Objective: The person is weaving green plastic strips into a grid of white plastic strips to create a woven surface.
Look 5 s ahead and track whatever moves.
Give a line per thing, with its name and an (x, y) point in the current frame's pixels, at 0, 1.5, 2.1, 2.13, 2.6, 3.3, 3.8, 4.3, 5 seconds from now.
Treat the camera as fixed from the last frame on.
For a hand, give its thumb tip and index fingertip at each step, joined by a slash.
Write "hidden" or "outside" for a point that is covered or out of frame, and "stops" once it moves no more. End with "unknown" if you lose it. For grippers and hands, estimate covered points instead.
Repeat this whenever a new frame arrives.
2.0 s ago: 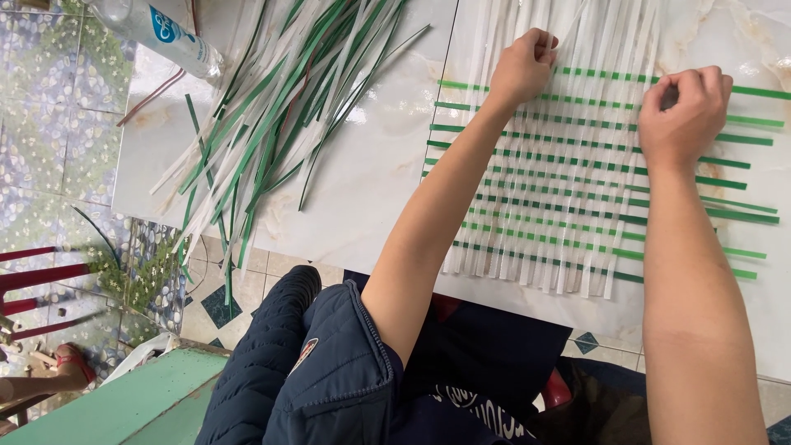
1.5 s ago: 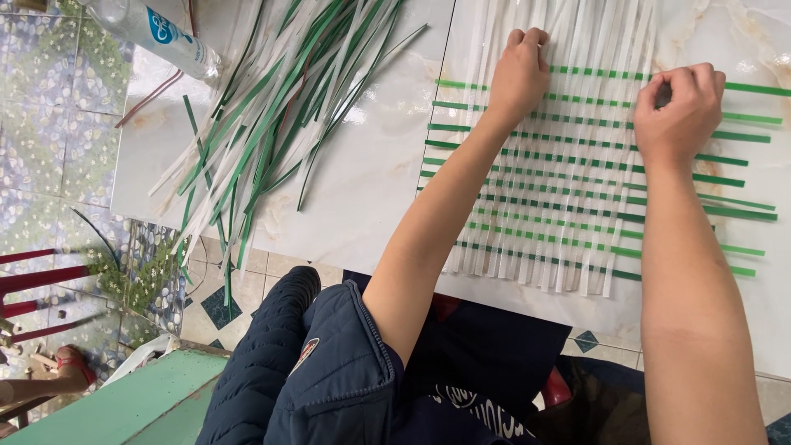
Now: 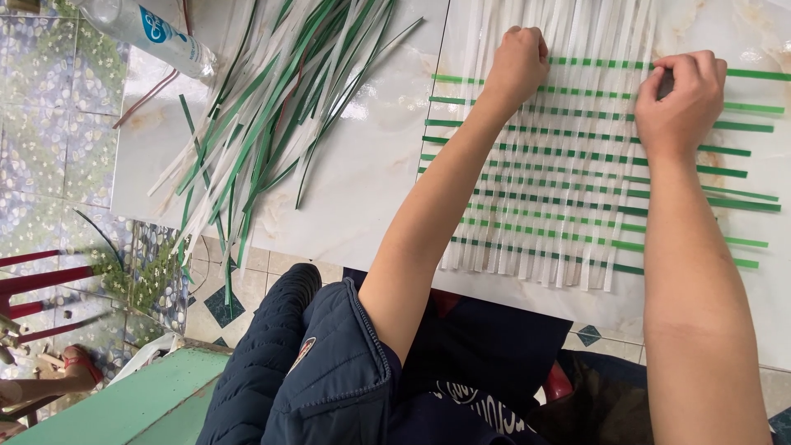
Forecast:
left hand: (530, 62)/(542, 60) (525, 44)/(537, 25) (514, 64)/(542, 39) (518, 63)/(543, 30) (521, 62)/(537, 36) (522, 68)/(551, 20) (519, 70)/(540, 21) (535, 58)/(551, 13) (534, 60)/(540, 15)

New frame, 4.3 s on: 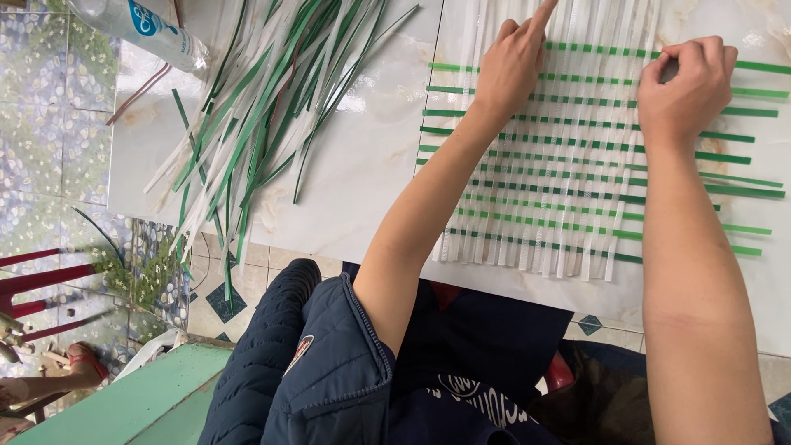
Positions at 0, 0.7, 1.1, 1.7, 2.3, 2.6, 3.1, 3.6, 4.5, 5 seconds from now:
left hand: (535, 45)/outside (533, 48)/(539, 1) (535, 44)/(535, 9) (534, 38)/(529, 34) (538, 34)/(522, 45) (532, 32)/(531, 32) (533, 32)/(528, 28) (540, 33)/(532, 26) (541, 33)/(533, 42) (542, 31)/(541, 37)

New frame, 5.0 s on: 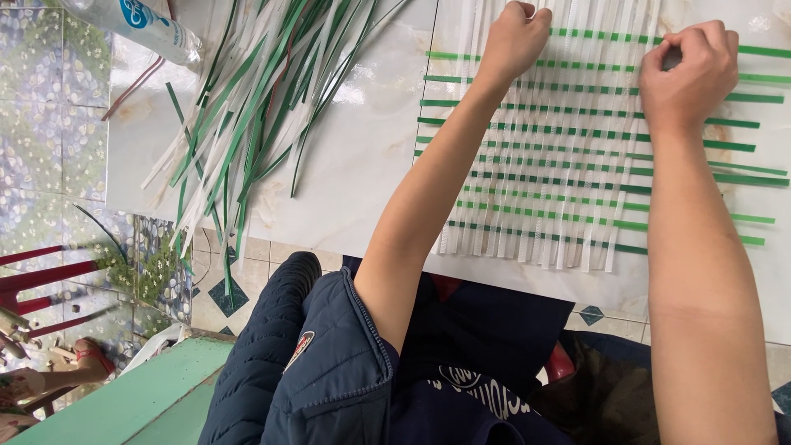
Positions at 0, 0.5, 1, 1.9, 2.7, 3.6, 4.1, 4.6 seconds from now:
left hand: (541, 17)/(540, 23) (529, 32)/(540, 9) (531, 36)/(545, 13) (520, 36)/(545, 16) (519, 33)/(550, 3) (520, 10)/outside (523, 18)/(522, 18) (523, 25)/(533, 4)

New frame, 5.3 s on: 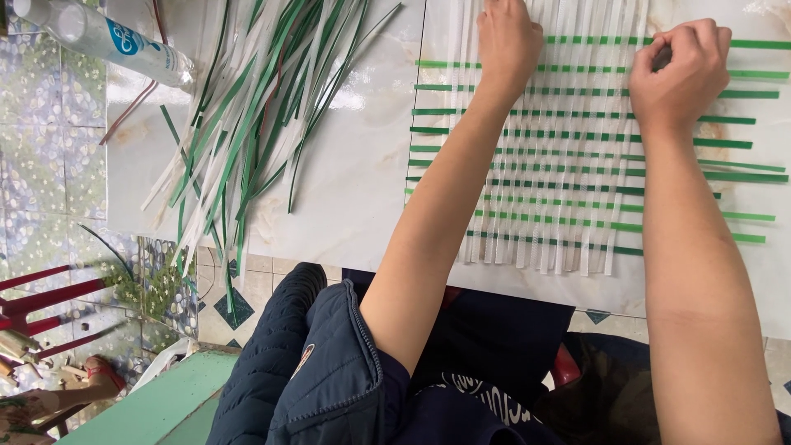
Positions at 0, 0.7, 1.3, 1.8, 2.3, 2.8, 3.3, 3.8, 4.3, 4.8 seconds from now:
left hand: (512, 28)/(518, 8) (514, 31)/(517, 12) (503, 26)/(520, 20) (503, 25)/(514, 22) (488, 11)/(503, 4) (494, 25)/outside (500, 33)/outside (502, 20)/(499, 1) (505, 8)/(501, 11) (505, 18)/(509, 28)
right hand: (659, 47)/(659, 52) (659, 47)/(660, 51) (660, 45)/(658, 47) (656, 44)/(651, 46) (648, 43)/(643, 45) (647, 45)/(645, 50) stops

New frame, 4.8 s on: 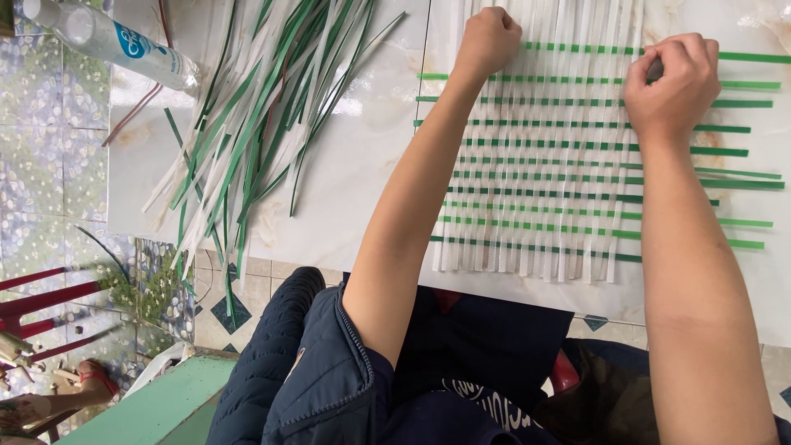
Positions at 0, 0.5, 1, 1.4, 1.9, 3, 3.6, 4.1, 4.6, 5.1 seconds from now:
left hand: (508, 27)/(511, 37) (495, 33)/(510, 36) (492, 33)/(507, 33) (481, 26)/(494, 22) (477, 19)/outside (476, 33)/(497, 29) (480, 31)/(488, 24) (473, 33)/(481, 22) (474, 28)/(489, 16) (485, 20)/(492, 27)
right hand: (654, 56)/(650, 59) (655, 56)/(651, 57) (649, 54)/(646, 43) (651, 49)/(653, 34) (649, 48)/(643, 48) (654, 49)/(648, 56) stops

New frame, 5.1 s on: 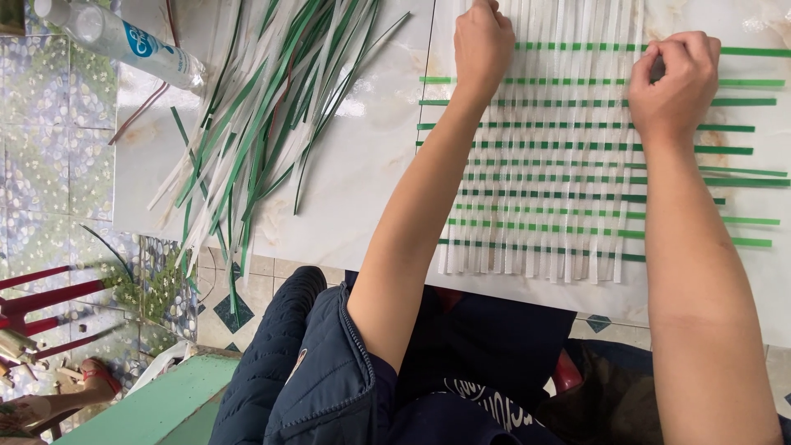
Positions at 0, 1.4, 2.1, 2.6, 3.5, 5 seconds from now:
left hand: (490, 20)/(496, 27) (486, 33)/(489, 42) (490, 26)/(492, 41) (484, 28)/(486, 43) (464, 22)/(477, 20) (482, 27)/(487, 23)
right hand: (657, 48)/(653, 60) (658, 48)/(653, 53) (653, 50)/(646, 49) (654, 50)/(649, 55) (650, 50)/(645, 43) (655, 46)/(650, 52)

